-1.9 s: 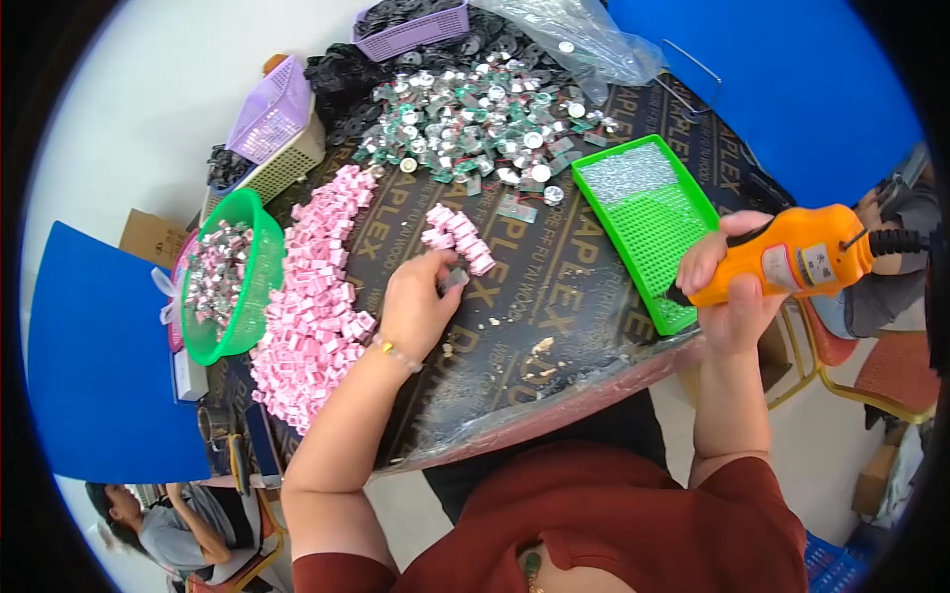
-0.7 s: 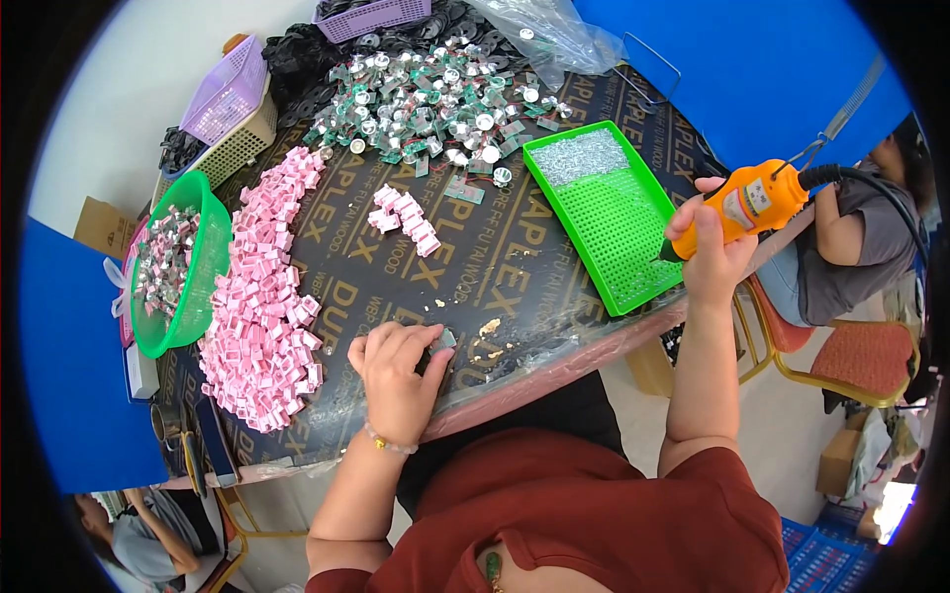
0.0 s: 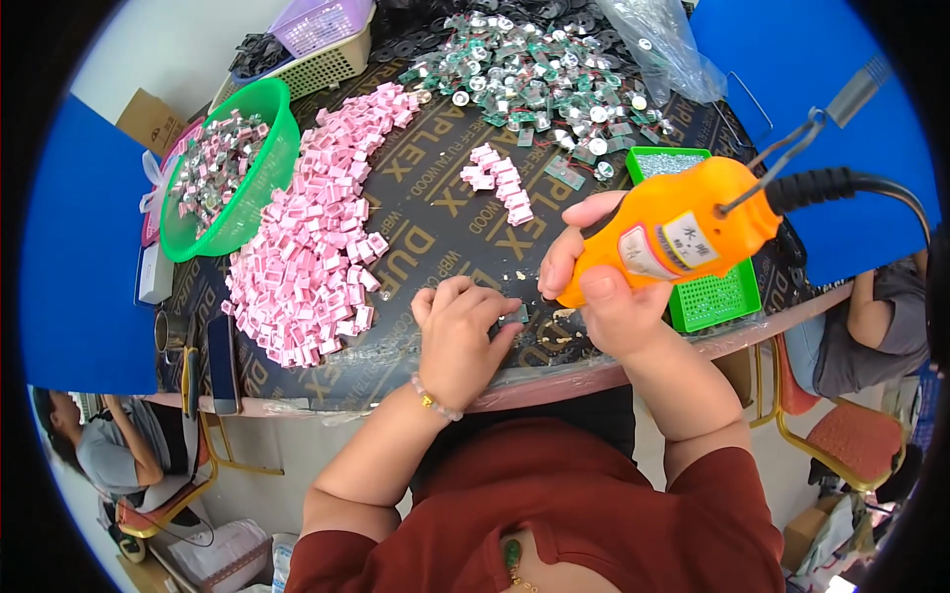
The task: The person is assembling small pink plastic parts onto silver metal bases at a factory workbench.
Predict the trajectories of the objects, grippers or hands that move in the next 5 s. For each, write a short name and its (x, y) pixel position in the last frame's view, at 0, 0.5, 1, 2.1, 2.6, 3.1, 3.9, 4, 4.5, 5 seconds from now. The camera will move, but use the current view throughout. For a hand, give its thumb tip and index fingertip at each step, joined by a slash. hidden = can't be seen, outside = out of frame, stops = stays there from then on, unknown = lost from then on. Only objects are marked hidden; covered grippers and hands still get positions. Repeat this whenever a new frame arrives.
orange electric screwdriver: (671, 233) (634, 237) (620, 234) (795, 187) (738, 279) (626, 262) (676, 285) (740, 289) (775, 293) (778, 291)
small circuit board with pink housing: (515, 314) (518, 315) (523, 313) (522, 316) (524, 318) (526, 321) (515, 315) (431, 241) hidden hidden
left hand: (514, 328)/(513, 309) (516, 329)/(511, 310) (519, 326)/(517, 304) (519, 330)/(521, 300) (520, 329)/(520, 309) (524, 328)/(522, 306) (501, 315)/(492, 303) (417, 250)/(405, 238) (414, 137)/(421, 124) (499, 111)/(492, 108)
right hand: (594, 277)/(582, 206) (551, 278)/(549, 223) (531, 288)/(534, 231) (769, 171)/(767, 165) (685, 309)/(659, 229) (545, 313)/(540, 248) (641, 322)/(611, 240) (733, 324)/(697, 228) (769, 315)/(750, 242) (762, 316)/(744, 246)

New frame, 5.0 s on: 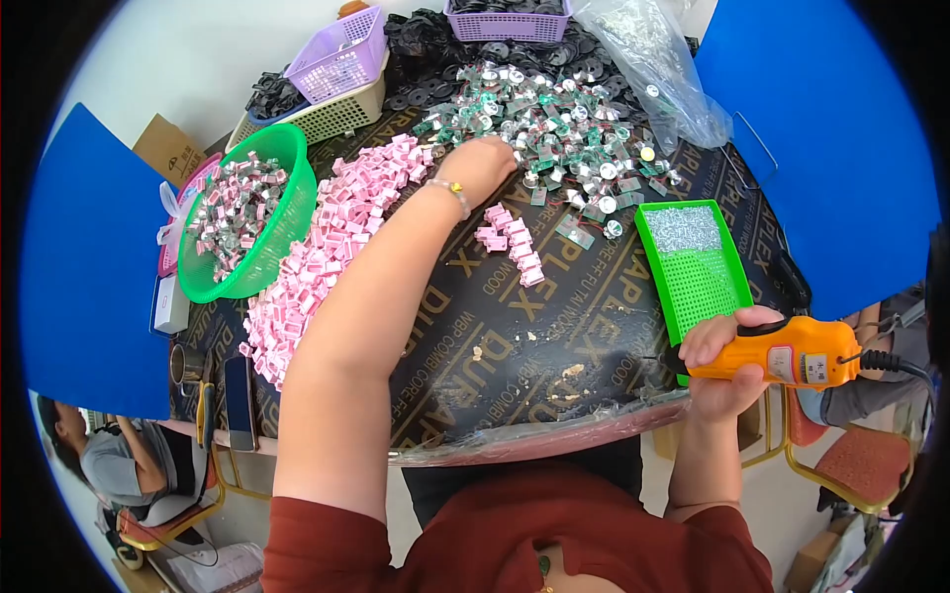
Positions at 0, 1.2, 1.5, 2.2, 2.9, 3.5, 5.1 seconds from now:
orange electric screwdriver: (775, 353) (790, 369) (823, 351) (807, 239) (836, 286) (635, 257) (790, 233)
small green circuit board with silver reflector: hidden (476, 258) (489, 274) (499, 326) (512, 337) (514, 340) (525, 341)
left hand: (513, 166)/(507, 162) (493, 268)/(483, 258) (491, 283)/(492, 278) (494, 338)/(499, 313) (505, 346)/(516, 330) (510, 352)/(515, 334) (518, 354)/(517, 334)
right hand: (757, 380)/(745, 309) (774, 391)/(766, 320) (811, 353)/(810, 299) (780, 229)/(783, 218) (819, 272)/(815, 242) (575, 286)/(571, 232) (748, 227)/(741, 196)

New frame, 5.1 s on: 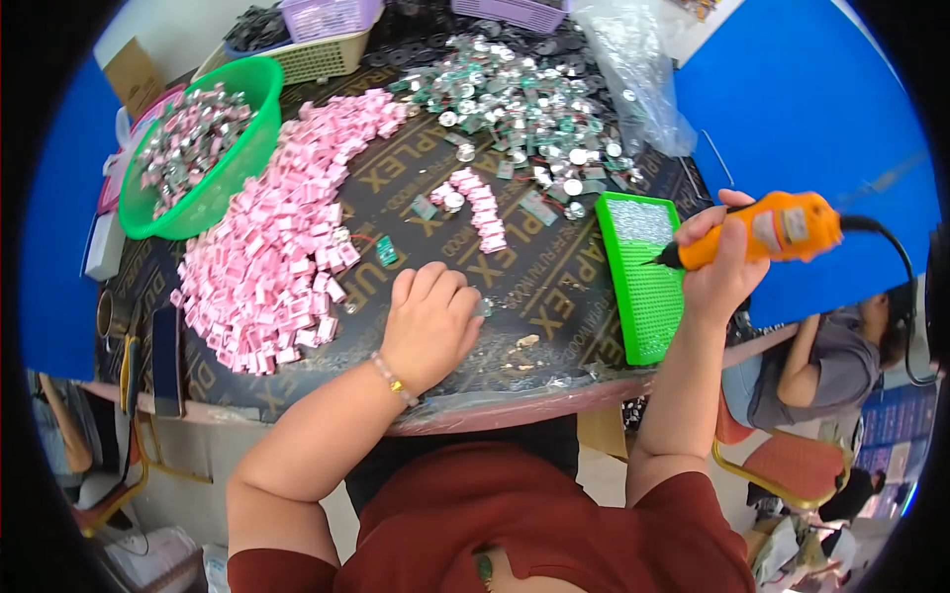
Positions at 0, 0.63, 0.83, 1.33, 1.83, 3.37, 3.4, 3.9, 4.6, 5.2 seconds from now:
orange electric screwdriver: (760, 233) (760, 245) (771, 256) (647, 273) (602, 267) (777, 347) (777, 349) (779, 348) (777, 344) (794, 312)
small green circuit board with silver reflector: (423, 208) (423, 208) (423, 208) (423, 208) (423, 208) (427, 213) (428, 216) (446, 265) (436, 144) (467, 216)
left hand: (473, 320)/(477, 298) (480, 322)/(484, 296) (480, 320)/(482, 295) (479, 320)/(481, 299) (482, 324)/(482, 301) (442, 239)/(410, 226) (439, 247)/(410, 233) (436, 284)/(434, 260) (439, 164)/(428, 148) (462, 226)/(455, 212)
right hand: (726, 221)/(719, 196) (742, 229)/(742, 225) (757, 237)/(754, 229) (602, 303)/(582, 235) (544, 295)/(538, 241) (773, 356)/(763, 300) (774, 357)/(765, 301) (774, 354)/(769, 303) (775, 350)/(769, 301) (784, 300)/(781, 274)

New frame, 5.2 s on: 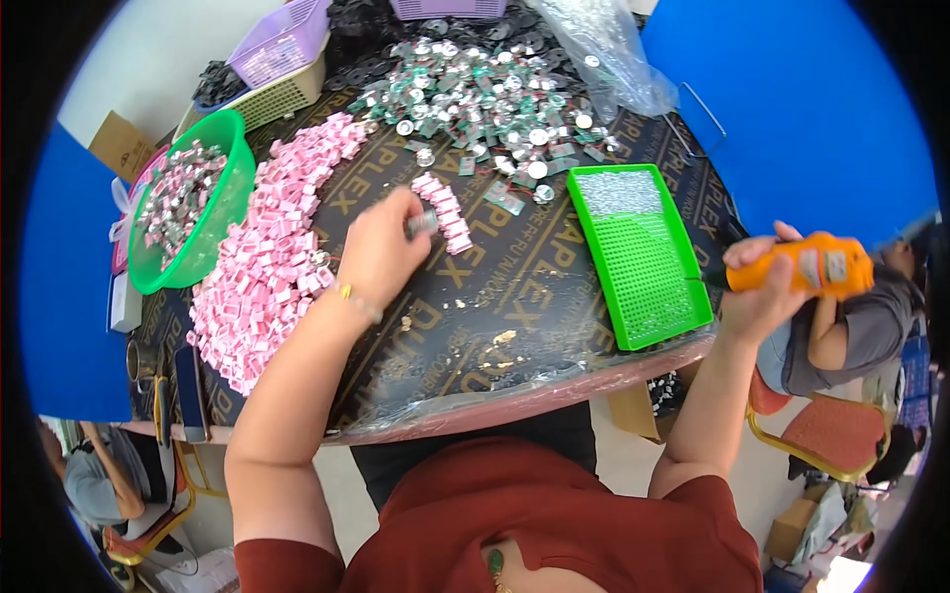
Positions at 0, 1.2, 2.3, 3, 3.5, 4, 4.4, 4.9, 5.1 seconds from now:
orange electric screwdriver: (799, 267) (762, 220) (581, 243) (560, 254) (551, 256) (552, 243) (758, 181) (758, 202) (775, 212)
small green circuit board with silver reflector: (423, 224) (451, 319) (464, 316) (474, 321) (476, 319) (478, 316) (467, 309) stops
left hand: (421, 234)/(411, 222) (451, 334)/(451, 314) (457, 329)/(455, 309) (460, 331)/(464, 314) (462, 332)/(464, 313) (467, 330)/(464, 310) (464, 324)/(460, 303) stops
right hand: (782, 255)/(778, 223) (733, 205)/(736, 194) (515, 278)/(517, 207) (513, 288)/(510, 217) (495, 291)/(495, 229) (482, 282)/(485, 229) (725, 171)/(730, 164) (730, 188)/(734, 181) (751, 193)/(750, 183)

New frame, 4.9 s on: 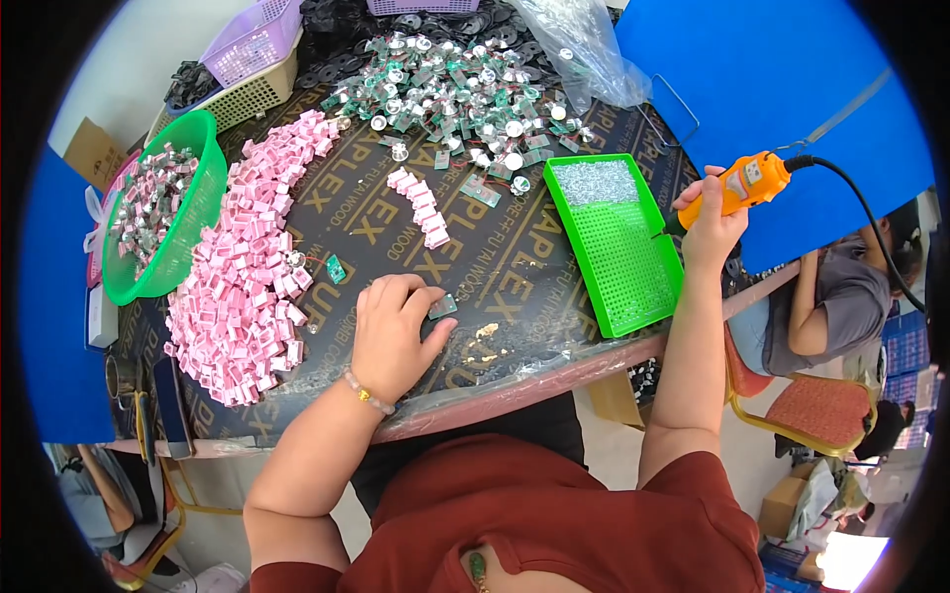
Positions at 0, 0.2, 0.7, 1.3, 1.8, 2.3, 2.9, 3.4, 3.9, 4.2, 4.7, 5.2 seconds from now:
orange electric screwdriver: (735, 190) (752, 199) (567, 240) (520, 252) (516, 254) (525, 257) (581, 261) (590, 267) (585, 270) (552, 258) (510, 253) (613, 253)
small green circuit board with silver reflector: (441, 307) (443, 307) (445, 309) (448, 308) (449, 307) (447, 308) (442, 305) (438, 302) (439, 305) (446, 306) (424, 297) (400, 287)
left hand: (445, 326)/(439, 296) (444, 325)/(438, 296) (443, 323)/(438, 305) (447, 324)/(438, 304) (445, 321)/(439, 304) (450, 319)/(439, 300) (443, 310)/(448, 300) (443, 313)/(451, 285) (449, 318)/(451, 282) (447, 320)/(441, 292) (451, 317)/(442, 302) (380, 293)/(371, 286)
right hand: (707, 176)/(710, 170) (729, 180)/(727, 171) (504, 288)/(487, 213) (462, 299)/(452, 230) (464, 298)/(452, 233) (465, 297)/(458, 237) (567, 297)/(526, 221) (598, 304)/(539, 223) (586, 305)/(532, 226) (534, 295)/(498, 225) (447, 295)/(447, 247) (591, 294)/(548, 203)

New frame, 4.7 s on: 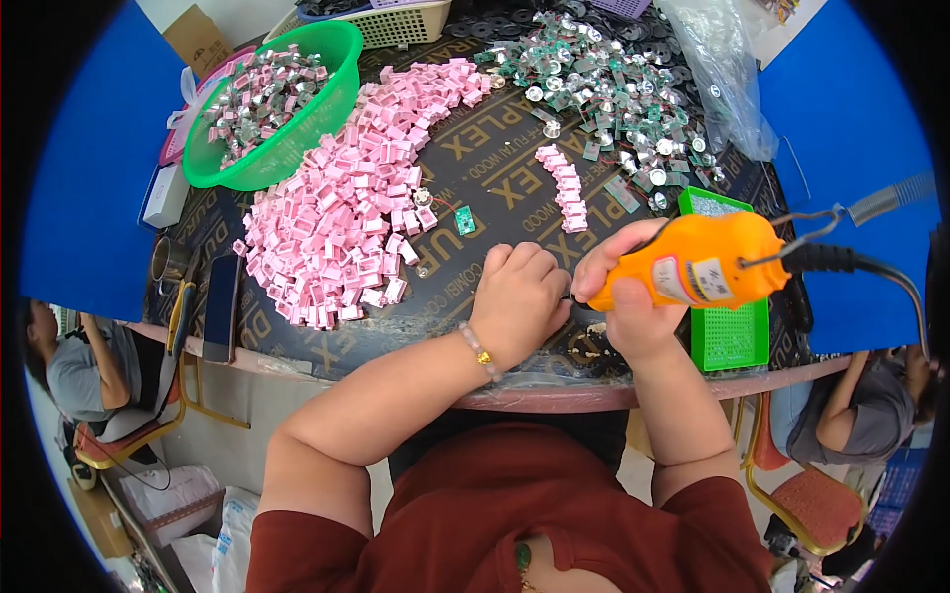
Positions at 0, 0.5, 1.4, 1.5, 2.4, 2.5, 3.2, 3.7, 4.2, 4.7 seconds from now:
orange electric screwdriver: (684, 265) (768, 295) (809, 354) (808, 353) (830, 279) (831, 280) (849, 330) (741, 240) (724, 256) (721, 259)
small green circuit board with silver reflector: (550, 276) (534, 259) hidden hidden hidden hidden hidden hidden hidden hidden
small green circuit board with silver reflector: (465, 221) hidden hidden hidden (581, 259) (577, 274) (569, 282) (560, 288) stops
left hand: (563, 303)/(561, 287) (512, 259)/(504, 249) (533, 233)/(522, 222) (567, 230)/(560, 217) (554, 265)/(566, 248) (550, 282)/(563, 264) (557, 295)/(564, 275) (555, 300)/(559, 278) (556, 303)/(564, 284) (556, 300)/(565, 282)
right hand: (625, 284)/(618, 238) (748, 325)/(723, 233) (802, 374)/(792, 306) (802, 371)/(792, 302) (814, 260)/(816, 251) (814, 260)/(816, 251) (841, 328)/(838, 273) (653, 251)/(672, 193) (671, 268)/(668, 208) (667, 274)/(664, 213)

